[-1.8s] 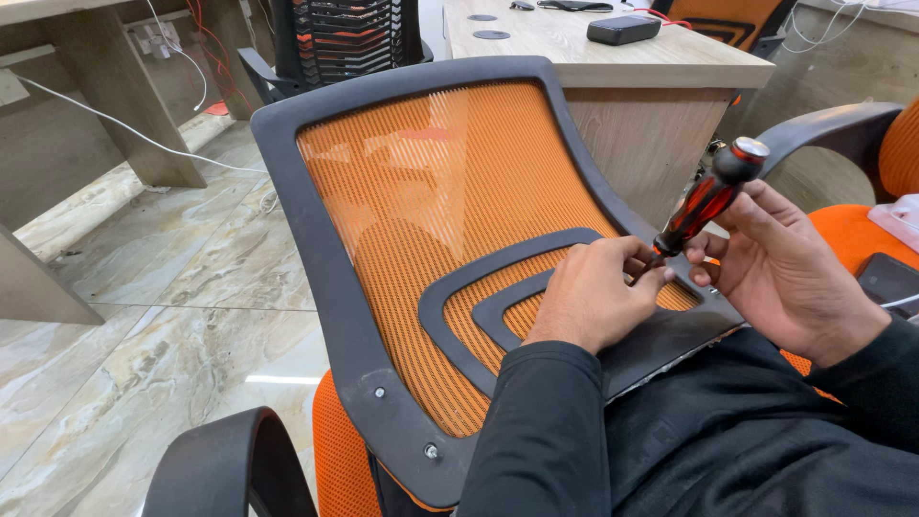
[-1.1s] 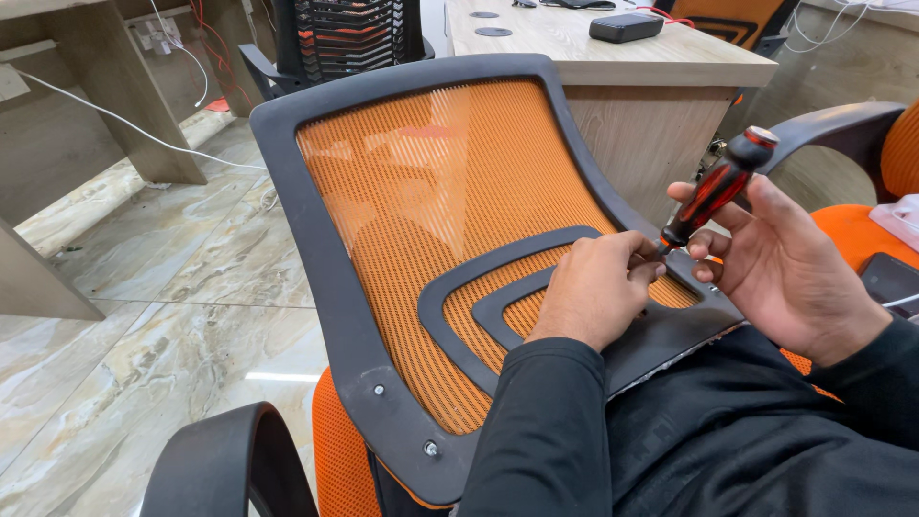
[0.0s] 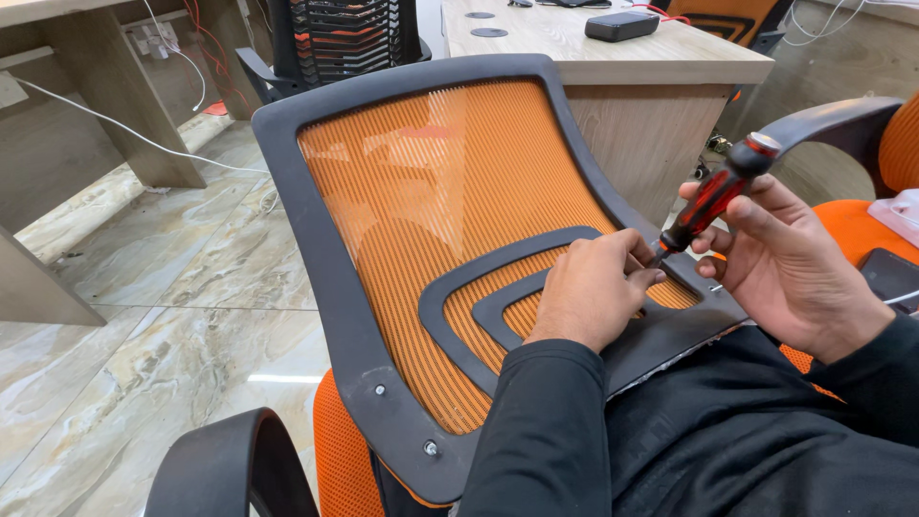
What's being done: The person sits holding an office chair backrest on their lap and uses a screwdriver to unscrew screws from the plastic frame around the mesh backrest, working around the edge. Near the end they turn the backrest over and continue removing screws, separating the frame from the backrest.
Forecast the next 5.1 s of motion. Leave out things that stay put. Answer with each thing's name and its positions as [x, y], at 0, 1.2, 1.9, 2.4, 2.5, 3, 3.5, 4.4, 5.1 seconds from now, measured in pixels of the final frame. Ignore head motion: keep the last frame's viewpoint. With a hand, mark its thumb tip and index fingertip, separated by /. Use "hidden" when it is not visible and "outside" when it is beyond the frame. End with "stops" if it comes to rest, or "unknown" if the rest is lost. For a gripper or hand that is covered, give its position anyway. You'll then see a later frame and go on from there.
red and black screwdriver: [704, 207] [700, 202] [696, 198] [699, 204] [706, 207] [715, 208] [708, 204] [836, 172] [832, 173]
left hand: [664, 276]/[649, 267] [669, 277]/[654, 260] [659, 268]/[647, 259] [667, 267]/[656, 259] [666, 277]/[648, 266] [667, 276]/[656, 263] [663, 277]/[656, 265] [741, 281]/[691, 199] [699, 238]/[692, 216]
right hand: [737, 201]/[723, 184] [738, 193]/[718, 177] [735, 196]/[712, 178] [746, 189]/[720, 186] [784, 180]/[729, 189] [773, 190]/[712, 197] [769, 182]/[707, 186] [846, 157]/[833, 167] [828, 151]/[849, 134]

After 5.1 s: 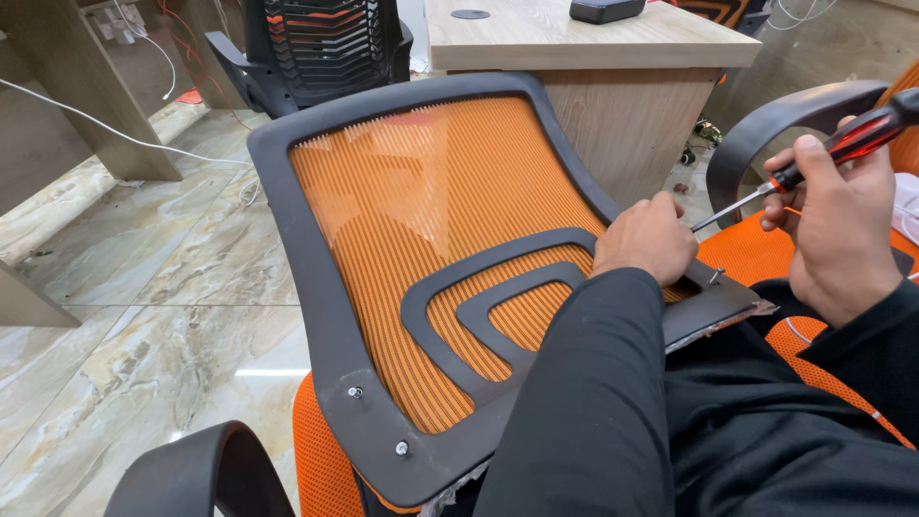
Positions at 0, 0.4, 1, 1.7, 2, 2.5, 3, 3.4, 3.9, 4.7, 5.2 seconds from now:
red and black screwdriver: [811, 164] [804, 165] [799, 160] [797, 159] [790, 160] [786, 162] [790, 157] [792, 161] [788, 153] [799, 162] [822, 162]
left hand: [681, 229]/[674, 207] [682, 249]/[679, 238] [679, 250]/[671, 245] [683, 253]/[673, 244] [684, 254]/[673, 243] [686, 250]/[674, 242] [680, 248]/[673, 242] [684, 246]/[673, 241] [681, 248]/[669, 240] stops
right hand: [807, 141]/[828, 124] [800, 144]/[823, 114] [787, 145]/[809, 101] [776, 149]/[810, 104] [770, 151]/[805, 108] [770, 152]/[780, 105] [761, 165]/[775, 114] [750, 165]/[780, 112] [749, 168]/[783, 111] [745, 169]/[782, 121] [788, 147]/[794, 114]

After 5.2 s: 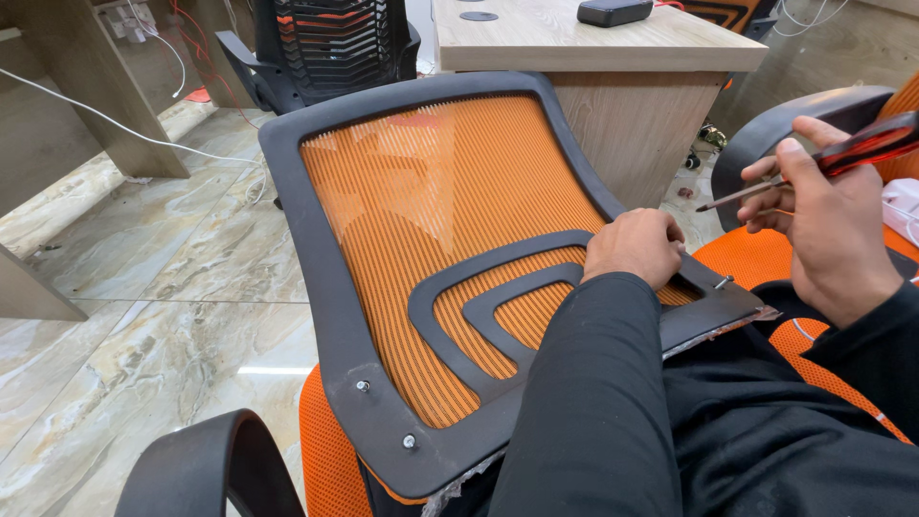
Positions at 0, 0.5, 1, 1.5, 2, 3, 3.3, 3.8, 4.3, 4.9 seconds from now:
red and black screwdriver: [826, 164] [760, 209] [746, 214] [726, 210] [777, 175] [833, 178] [827, 167] [827, 169] [799, 156] [821, 161]
orange mesh chair backrest with black frame: [462, 260] [462, 260] [460, 258] [442, 254] [438, 251] [453, 254] stops
left hand: [679, 249]/[676, 245] [680, 248]/[675, 241] [674, 252]/[680, 242] [655, 231]/[657, 228] [645, 233]/[645, 208] [718, 282]/[694, 272] [721, 282]/[695, 273] [722, 285]/[699, 271] [717, 282]/[710, 264] [706, 276]/[707, 262]
right hand: [792, 148]/[799, 116] [721, 199]/[710, 191] [716, 216]/[703, 210] [691, 209]/[683, 206] [737, 165]/[722, 172] [825, 131]/[803, 147] [799, 137]/[779, 150] [794, 139]/[778, 150] [776, 171]/[768, 136] [788, 161]/[798, 121]

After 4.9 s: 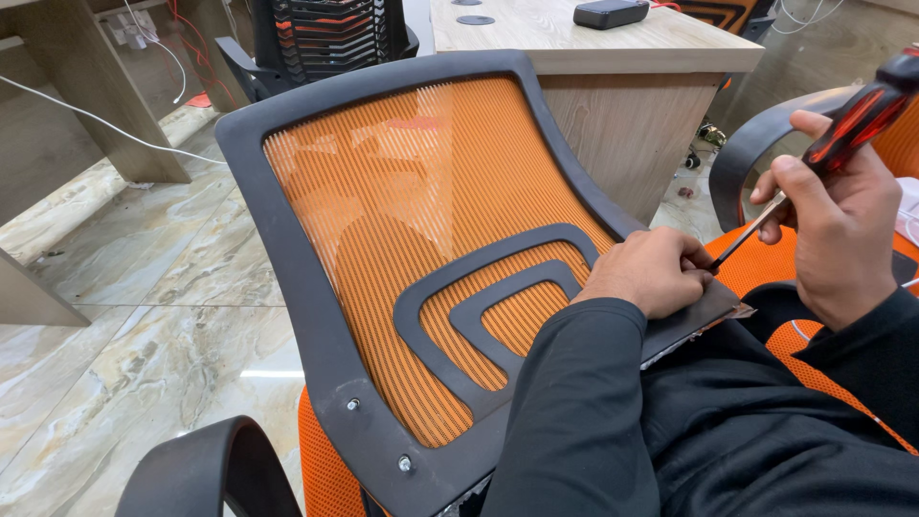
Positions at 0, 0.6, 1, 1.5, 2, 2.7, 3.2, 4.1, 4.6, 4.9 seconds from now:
red and black screwdriver: [818, 161] [823, 163] [816, 167] [819, 164] [830, 179] [836, 181] [813, 161] [787, 156] [815, 185] [818, 164]
right hand: [784, 162]/[794, 120] [788, 165]/[795, 125] [778, 172]/[790, 128] [766, 166]/[775, 134] [774, 168]/[760, 143] [792, 154]/[792, 133] [777, 164]/[760, 132] [753, 168]/[747, 130] [731, 182]/[730, 158] [773, 161]/[753, 138]

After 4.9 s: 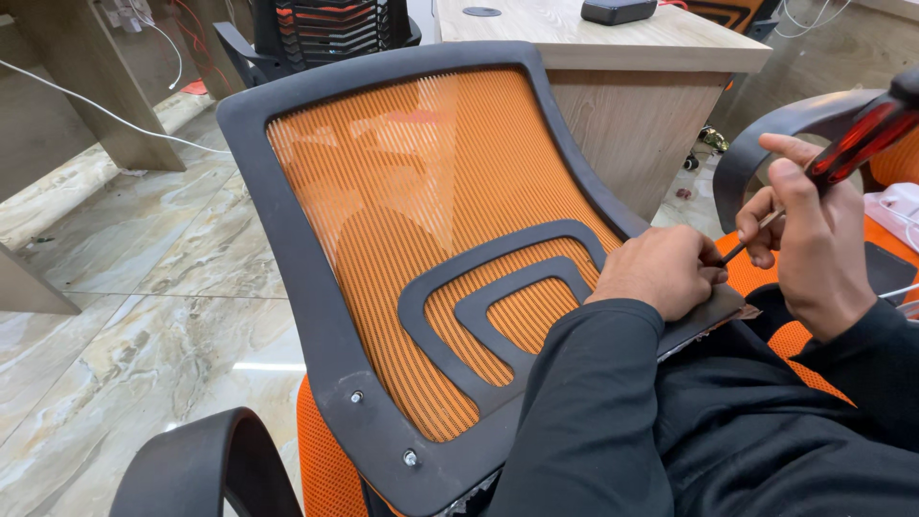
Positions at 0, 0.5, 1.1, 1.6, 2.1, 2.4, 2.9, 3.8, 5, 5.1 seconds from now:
red and black screwdriver: [830, 168] [813, 156] [766, 156] [809, 160] [824, 192] [839, 194] [833, 183] [830, 182] [799, 170] [797, 170]
right hand: [785, 163]/[765, 141] [793, 175]/[784, 128] [755, 184]/[777, 127] [772, 166]/[745, 144] [756, 175]/[737, 157] [835, 141]/[776, 144] [808, 146]/[767, 156] [800, 150]/[765, 163] [762, 160]/[721, 176] [760, 163]/[722, 175]

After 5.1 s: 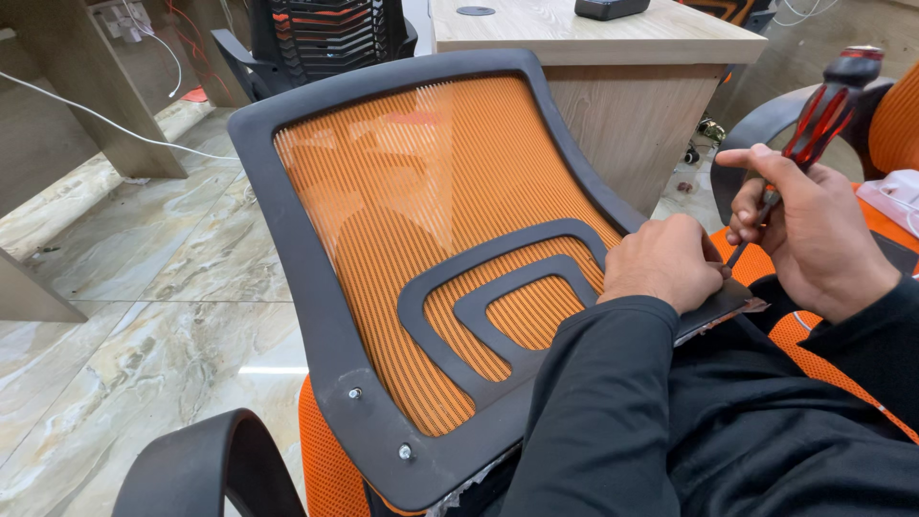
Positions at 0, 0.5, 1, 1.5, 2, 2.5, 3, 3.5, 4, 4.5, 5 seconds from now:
red and black screwdriver: [798, 157] [831, 151] [832, 150] [816, 144] [839, 169] [839, 163] [832, 161] [839, 154] [834, 146] [823, 143] [830, 160]
left hand: [722, 276]/[710, 264] [729, 275]/[715, 263] [731, 270]/[728, 250] [729, 272]/[732, 244] [734, 276]/[734, 246] [725, 267]/[729, 247] [732, 267]/[736, 243] [729, 269]/[732, 247] [740, 270]/[721, 257] stops
right hand: [761, 151]/[723, 163] [800, 134]/[753, 145] [788, 145]/[755, 158] [775, 163]/[747, 146] [774, 158]/[751, 147] [793, 149]/[765, 129] [788, 156]/[779, 105] [785, 163]/[797, 96] [786, 157]/[785, 90] [796, 158]/[778, 109] [776, 158]/[759, 126]

